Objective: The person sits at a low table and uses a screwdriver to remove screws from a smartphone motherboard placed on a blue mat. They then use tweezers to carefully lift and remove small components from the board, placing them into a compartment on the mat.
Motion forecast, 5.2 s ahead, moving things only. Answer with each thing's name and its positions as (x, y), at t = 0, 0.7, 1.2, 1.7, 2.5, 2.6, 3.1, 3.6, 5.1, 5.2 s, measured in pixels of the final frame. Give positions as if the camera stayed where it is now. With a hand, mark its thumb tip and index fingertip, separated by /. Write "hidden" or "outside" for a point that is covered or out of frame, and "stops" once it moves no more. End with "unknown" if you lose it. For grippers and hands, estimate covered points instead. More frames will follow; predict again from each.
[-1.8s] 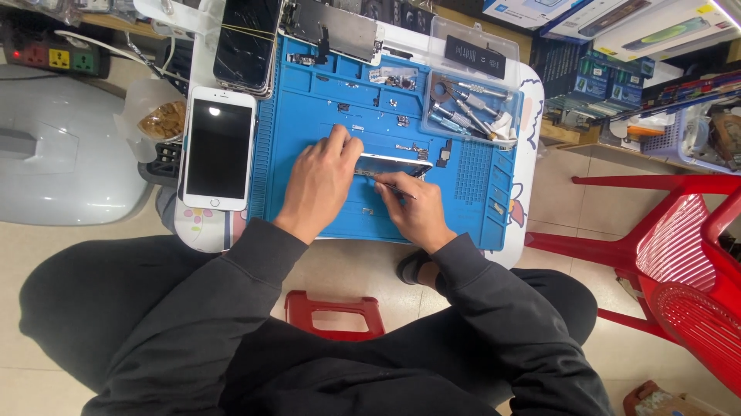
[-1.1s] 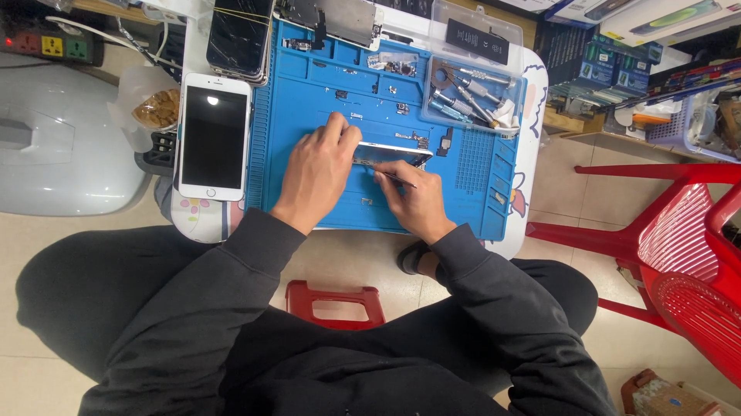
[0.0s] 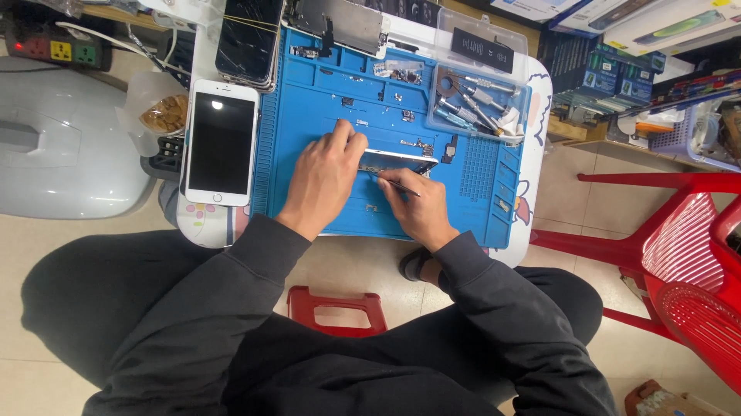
metal tweezers: (396, 184) (397, 184) (396, 187) (387, 194) (392, 194) (393, 194) (392, 192) (395, 188) (405, 187) (418, 185)

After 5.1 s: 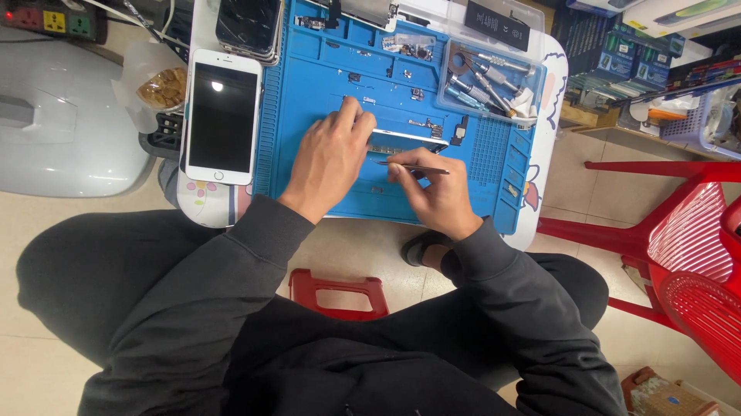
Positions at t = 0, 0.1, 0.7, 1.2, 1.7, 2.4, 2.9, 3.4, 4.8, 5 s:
metal tweezers: (416, 168) (429, 165) (399, 72) (368, 45) (366, 41) (449, 66) (512, 150) (508, 145) stops
silver precision screwdriver: (498, 76) (498, 76) (498, 76) (498, 76) (498, 76) (498, 76) (498, 76) (498, 76) (464, 128) (440, 136)
right hand: (393, 165)/(387, 164) (402, 160)/(395, 158) (380, 70)/(371, 81) (357, 45)/(354, 70) (354, 44)/(353, 68) (442, 56)/(438, 44) (507, 151)/(506, 132) (531, 131)/(520, 115) (458, 121)/(457, 123) (428, 131)/(428, 138)

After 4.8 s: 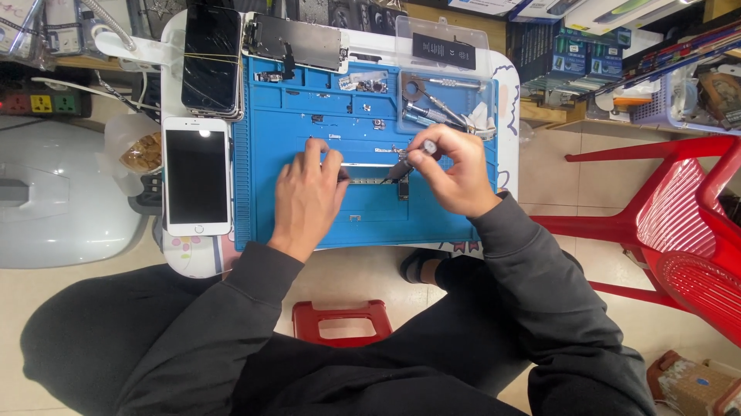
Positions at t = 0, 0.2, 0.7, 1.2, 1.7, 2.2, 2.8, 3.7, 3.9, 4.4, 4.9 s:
silver precision screwdriver: (417, 154) (395, 164) (384, 168) (375, 173) (373, 171) (374, 171) (350, 172) hidden hidden hidden hidden
right hand: (410, 148)/(411, 149) (383, 162)/(386, 167) (374, 165)/(377, 166) (366, 171)/(370, 171) (364, 170)/(369, 171) (363, 169)/(368, 170) (356, 165)/(356, 161) (365, 157)/(359, 154) (364, 161)/(356, 153) stops

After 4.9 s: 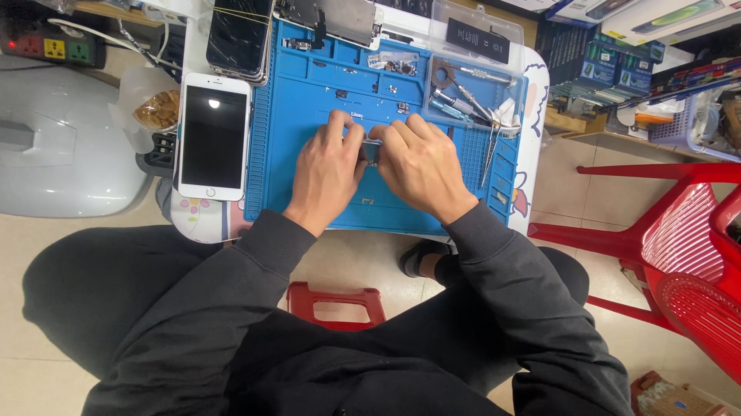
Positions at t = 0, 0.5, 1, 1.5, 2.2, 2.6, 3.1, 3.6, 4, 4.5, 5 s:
metal tweezers: (489, 155) (489, 155) (489, 155) (489, 155) (489, 155) (489, 155) (489, 155) (489, 155) (489, 155) (507, 151) (463, 180)
silver precision screwdriver: hidden hidden hidden hidden hidden hidden (512, 96) (489, 86) (483, 90) stops
right hand: (384, 145)/(379, 138) (383, 143)/(385, 145) (380, 144)/(377, 138) (387, 144)/(382, 145) (395, 149)/(382, 145) (401, 151)/(389, 147) (515, 92)/(507, 84) (502, 95)/(497, 85) (501, 103)/(502, 99) (493, 150)/(491, 147) (436, 178)/(431, 172)

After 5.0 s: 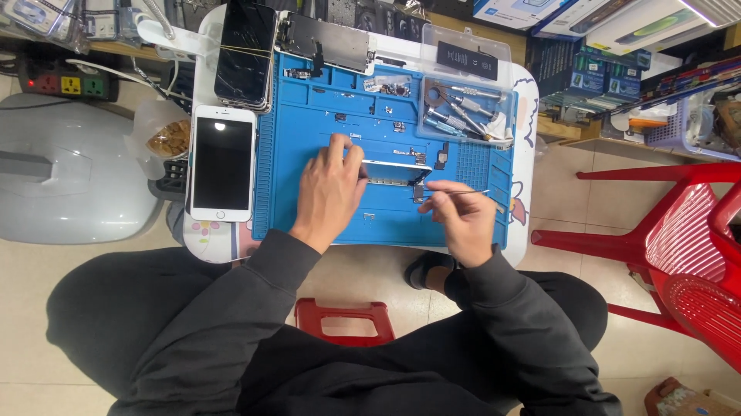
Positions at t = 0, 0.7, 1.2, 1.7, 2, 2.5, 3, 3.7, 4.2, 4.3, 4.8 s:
metal tweezers: (456, 193) (405, 192) (402, 190) (401, 189) (401, 190) (401, 190) (396, 196) (396, 197) (395, 197) (396, 198) (436, 176)
right hand: (432, 192)/(427, 186) (390, 191)/(389, 188) (388, 188)/(388, 186) (387, 188)/(388, 184) (387, 188)/(387, 183) (388, 188)/(387, 184) (385, 196)/(382, 190) (383, 196)/(381, 191) (383, 196)/(380, 191) (383, 196)/(380, 191) (407, 171)/(407, 168)

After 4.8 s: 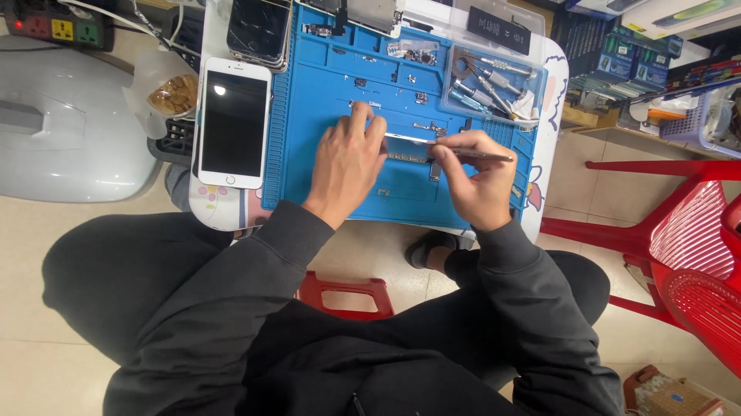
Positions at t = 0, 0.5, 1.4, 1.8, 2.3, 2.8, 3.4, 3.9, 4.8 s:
metal tweezers: (472, 153) (408, 52) (392, 49) (392, 53) (389, 52) (388, 50) (389, 49) (396, 45) (463, 176)
right hand: (431, 146)/(432, 144) (382, 59)/(381, 73) (369, 54)/(369, 72) (370, 54)/(370, 53) (368, 57)/(369, 54) (367, 54)/(367, 54) (370, 54)/(370, 53) (376, 46)/(375, 45) (438, 171)/(436, 162)

